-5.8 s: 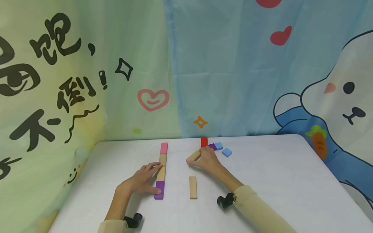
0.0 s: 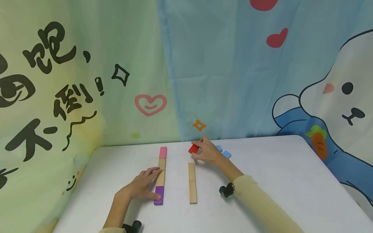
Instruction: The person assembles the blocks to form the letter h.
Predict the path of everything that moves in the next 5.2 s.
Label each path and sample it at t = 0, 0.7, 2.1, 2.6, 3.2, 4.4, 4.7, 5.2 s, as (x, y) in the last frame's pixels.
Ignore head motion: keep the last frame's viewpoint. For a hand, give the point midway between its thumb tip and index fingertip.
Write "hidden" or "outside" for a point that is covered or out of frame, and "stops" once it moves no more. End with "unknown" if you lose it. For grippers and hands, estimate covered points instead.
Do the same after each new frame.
red rectangular block: (194, 148) (193, 148) (192, 148) (185, 150) (175, 157) (171, 160) stops
right hand: (197, 147) (195, 147) (193, 149) (189, 150) (179, 157) (176, 160) (176, 157) (212, 143)

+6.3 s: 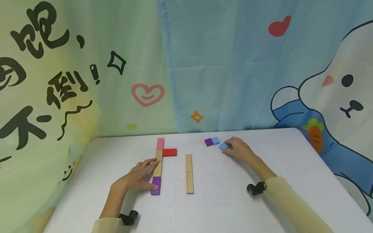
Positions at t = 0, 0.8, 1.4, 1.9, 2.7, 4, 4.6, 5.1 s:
light blue square block: (224, 146) (215, 138) (182, 148) (180, 151) stops
small purple square block: (209, 142) (209, 142) (209, 142) (209, 142) (208, 142) (203, 142) (187, 150) (187, 150)
right hand: (226, 146) (218, 138) (185, 147) (184, 150) (213, 138) (207, 142) (191, 150) (191, 150)

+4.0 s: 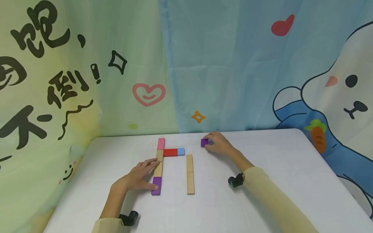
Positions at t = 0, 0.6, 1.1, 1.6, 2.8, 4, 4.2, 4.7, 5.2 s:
small purple square block: (205, 142) (188, 151) (187, 151) (188, 151) (187, 151) (187, 151) (187, 151) (187, 151) (187, 148)
light blue square block: (216, 141) (216, 141) (216, 141) (216, 141) (217, 141) (209, 143) (201, 146) (190, 149) (189, 151)
right hand: (208, 143) (192, 150) (192, 150) (192, 149) (218, 140) (212, 143) (204, 145) (194, 150) (194, 151)

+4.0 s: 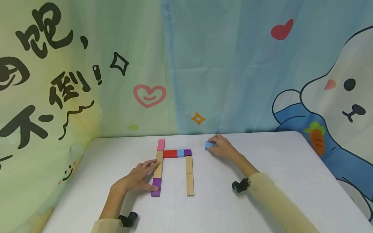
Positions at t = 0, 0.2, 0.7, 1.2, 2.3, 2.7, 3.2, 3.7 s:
long plain wooden block: (190, 184) (190, 184) (190, 184) (190, 184) (190, 189) (190, 189) (190, 192) (190, 193)
light blue square block: (209, 145) (201, 147) (190, 151) (189, 152) (188, 155) (188, 156) (189, 159) (188, 159)
right hand: (212, 145) (204, 146) (194, 151) (194, 152) (191, 152) stops

